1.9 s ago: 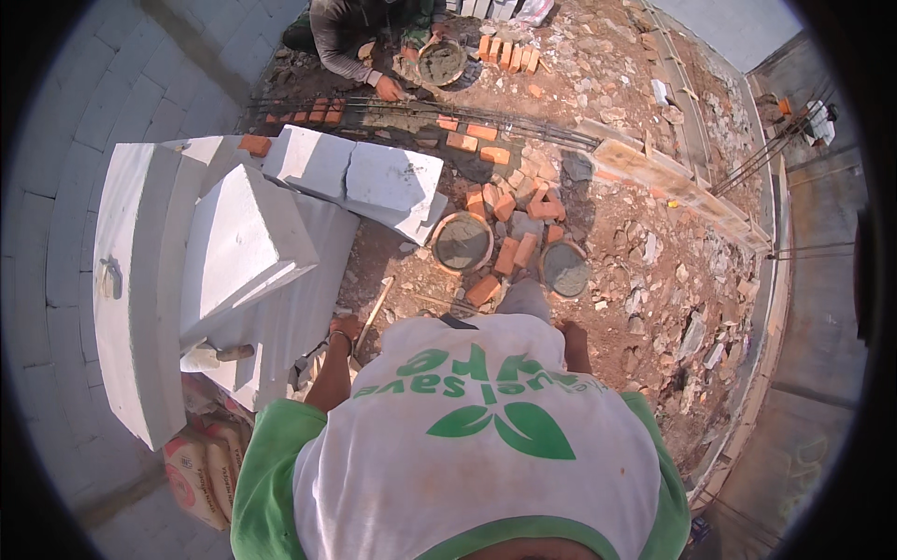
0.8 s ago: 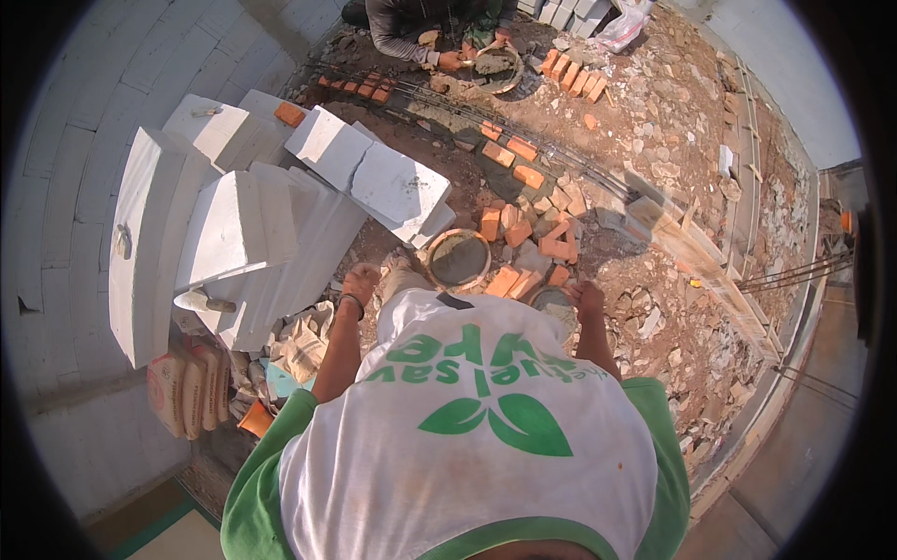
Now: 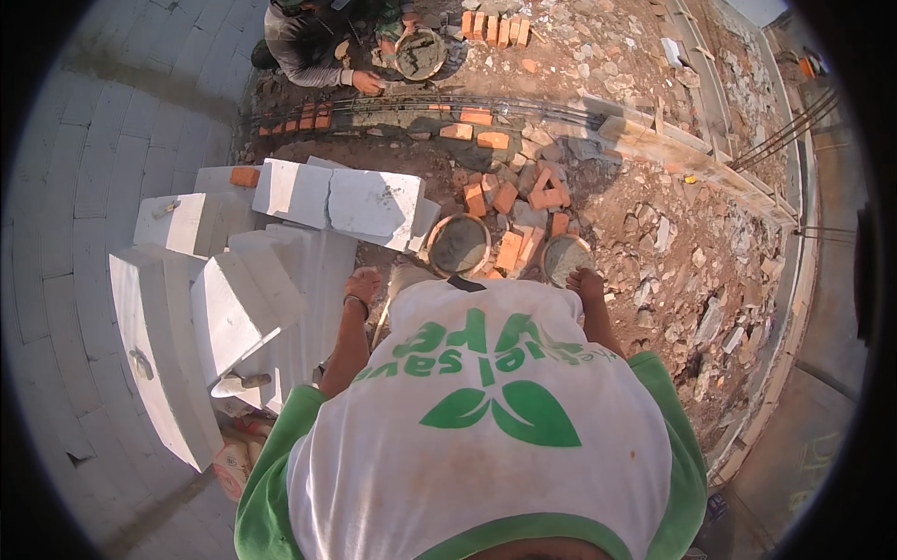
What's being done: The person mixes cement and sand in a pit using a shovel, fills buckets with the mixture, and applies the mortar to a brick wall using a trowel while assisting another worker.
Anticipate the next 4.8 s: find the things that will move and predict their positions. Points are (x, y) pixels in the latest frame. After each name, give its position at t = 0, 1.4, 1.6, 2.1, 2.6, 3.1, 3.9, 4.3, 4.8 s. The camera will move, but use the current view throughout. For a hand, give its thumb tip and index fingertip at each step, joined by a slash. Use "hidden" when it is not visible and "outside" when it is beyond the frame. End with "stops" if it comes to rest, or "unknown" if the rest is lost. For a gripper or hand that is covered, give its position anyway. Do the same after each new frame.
left hand: (373, 271)/(373, 273) (464, 434)/(506, 432) (194, 398)/(91, 365) (375, 367)/(373, 363) (376, 320)/(381, 320) (385, 343)/(387, 346) (394, 310)/(394, 309) (404, 338)/(403, 345) (378, 356)/(379, 356)
right hand: (579, 271)/(574, 267) (591, 271)/(589, 271) (595, 254)/(589, 252) (569, 275)/(565, 275) (569, 220)/(566, 222) (601, 306)/(597, 307) (594, 265)/(594, 267) (594, 282)/(593, 280) (605, 265)/(598, 263)

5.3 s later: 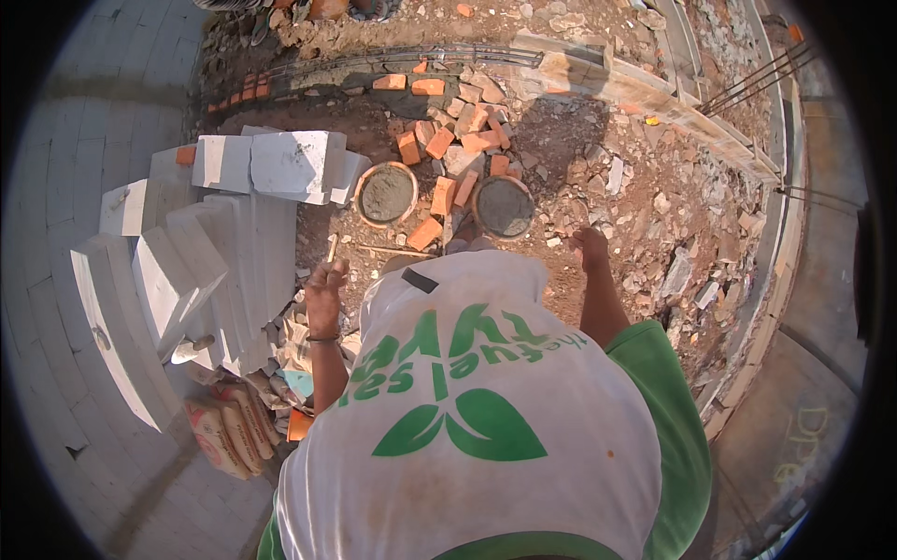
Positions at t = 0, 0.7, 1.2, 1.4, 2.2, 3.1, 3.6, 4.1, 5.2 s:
left hand: (339, 265)/(343, 269) (256, 546)/(275, 543) (389, 361)/(386, 360) (378, 361)/(379, 362) (328, 298)/(334, 299) (288, 231)/(292, 239) (306, 238)/(309, 238) (306, 269)/(310, 273) (334, 242)/(336, 245)
right hand: (585, 228)/(580, 227) (587, 289)/(584, 289) (568, 282)/(563, 284) (564, 262)/(560, 262) (552, 232)/(552, 236) (506, 241)/(504, 243) (524, 228)/(521, 227) (510, 212)/(509, 215) (512, 221)/(519, 216)

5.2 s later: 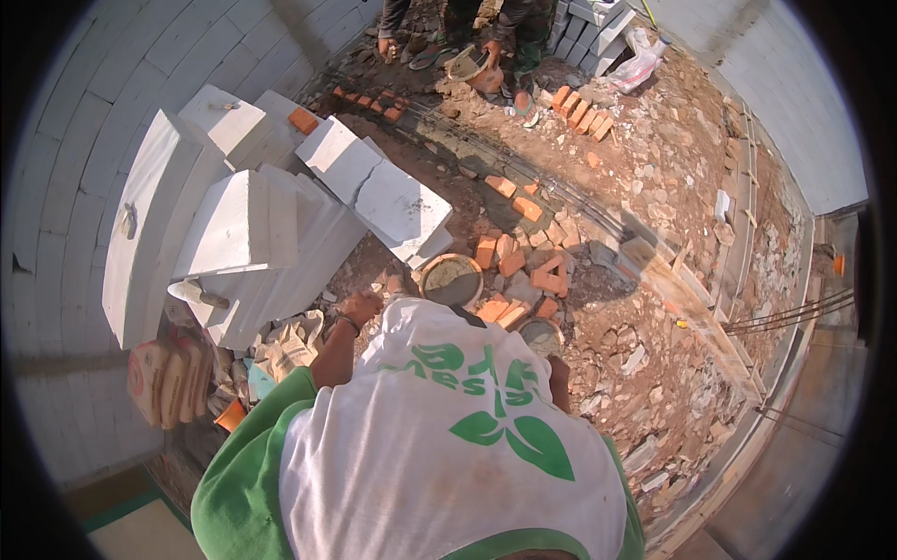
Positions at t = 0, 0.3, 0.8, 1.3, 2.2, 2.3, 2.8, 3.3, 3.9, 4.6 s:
left hand: (379, 300)/(379, 303) (372, 307)/(373, 310) (351, 311)/(353, 316) (339, 344)/(335, 346) (328, 340)/(329, 345) (326, 337)/(328, 343) (327, 322)/(331, 329) (318, 386)/(318, 384) (344, 307)/(348, 309) (346, 271)/(349, 278)
right hand: (540, 362)/(545, 359) (551, 342)/(552, 337) (533, 324)/(532, 318) (545, 337)/(542, 333) (516, 333)/(515, 338) (512, 331)/(512, 335) (528, 300)/(525, 302) (563, 167)/(572, 170) (543, 294)/(543, 296) (530, 341)/(535, 335)

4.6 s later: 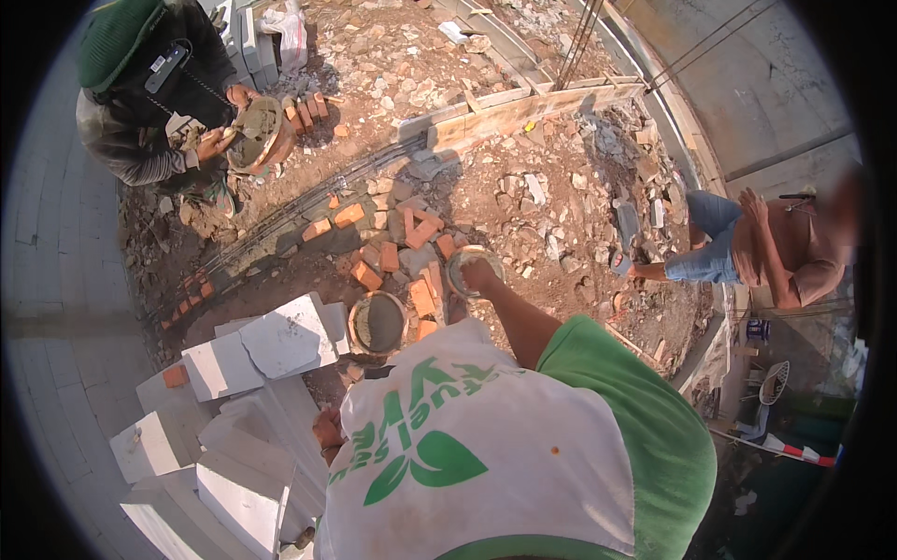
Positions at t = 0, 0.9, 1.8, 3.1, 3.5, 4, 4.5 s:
left hand: (325, 409)/(332, 409) (331, 360)/(337, 362) (363, 430)/(370, 429) (356, 419)/(360, 423) (330, 400)/(339, 405) (352, 400)/(356, 404) (356, 398)/(353, 397)
right hand: (468, 281)/(465, 274) (503, 301)/(502, 294) (465, 258)/(467, 252) (482, 292)/(485, 294) (484, 275)/(487, 276) (488, 284)/(489, 287) (467, 266)/(466, 266)

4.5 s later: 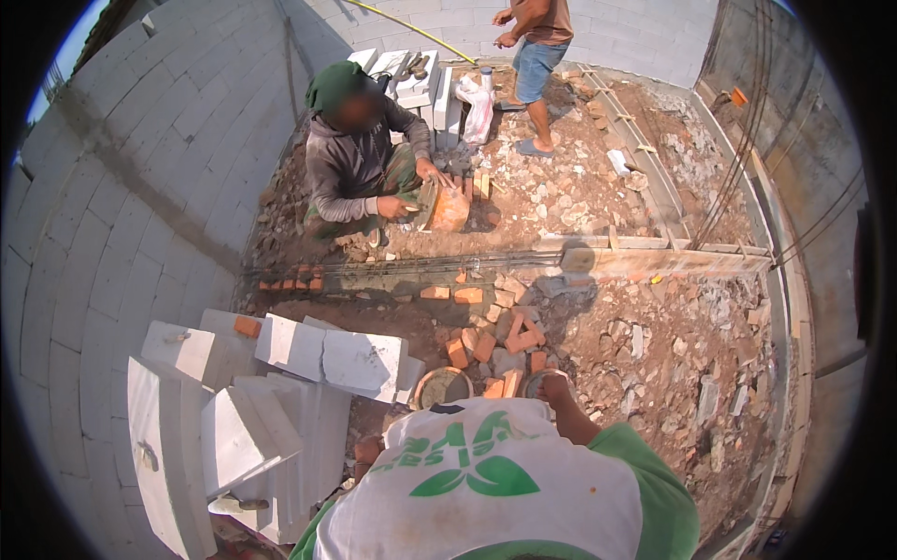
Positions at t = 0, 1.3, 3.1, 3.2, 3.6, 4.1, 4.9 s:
orange mortar bucket: (443, 207) (443, 207) (443, 207) (443, 207) (443, 207) (443, 207) (469, 274)
left hand: (384, 440)/(382, 439) (388, 449)/(385, 446) (355, 460)/(357, 462) (355, 459)/(357, 461) (344, 443)/(345, 445) (398, 475)/(386, 472) (412, 458)/(391, 449)
right hand: (540, 383)/(539, 383) (547, 389)/(546, 392) (550, 389)/(549, 389) (550, 381)/(548, 380) (550, 410)/(546, 411) (490, 290)/(495, 295) (458, 326)/(456, 325)

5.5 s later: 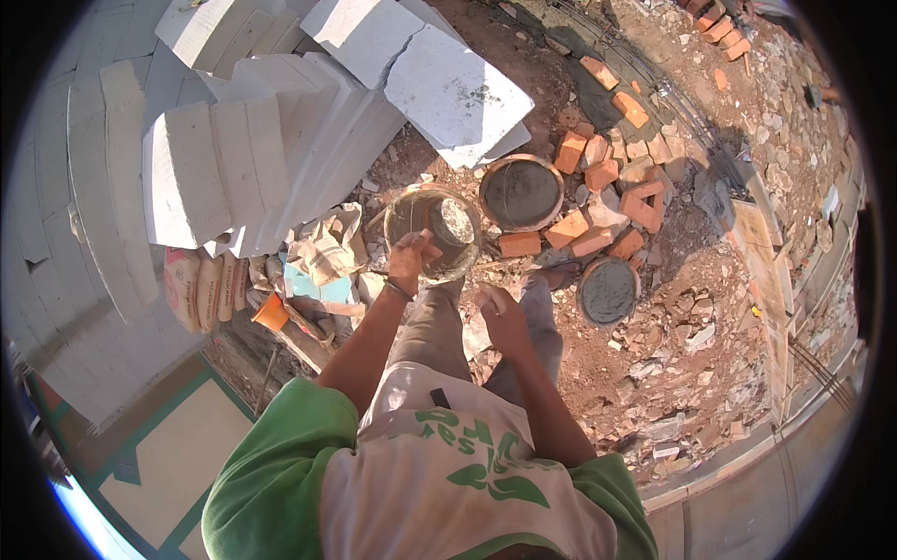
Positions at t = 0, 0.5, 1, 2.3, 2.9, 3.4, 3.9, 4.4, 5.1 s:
orange mortar bucket: (433, 234) (386, 197) (396, 190) stops
red clay brick: (591, 242) (591, 242) (591, 242) (604, 243) (581, 237) (577, 229) (576, 204) (585, 250) outside
red clay brick: (566, 230) (566, 230) (566, 230) (566, 230) (566, 230) (566, 230) (581, 219) (567, 279) (407, 23)
left hand: (425, 231)/(433, 240) (376, 211)/(377, 213) (425, 81)/(407, 68) (444, 71)/(419, 60) (455, 76)/(428, 62) unknown
right hand: (485, 303)/(485, 286) (556, 321)/(555, 316) (565, 260)/(568, 261) (583, 245)/(597, 261) (572, 247)/(583, 251) (571, 241)/(581, 247) (568, 213)/(584, 225) (595, 266)/(596, 260) outside

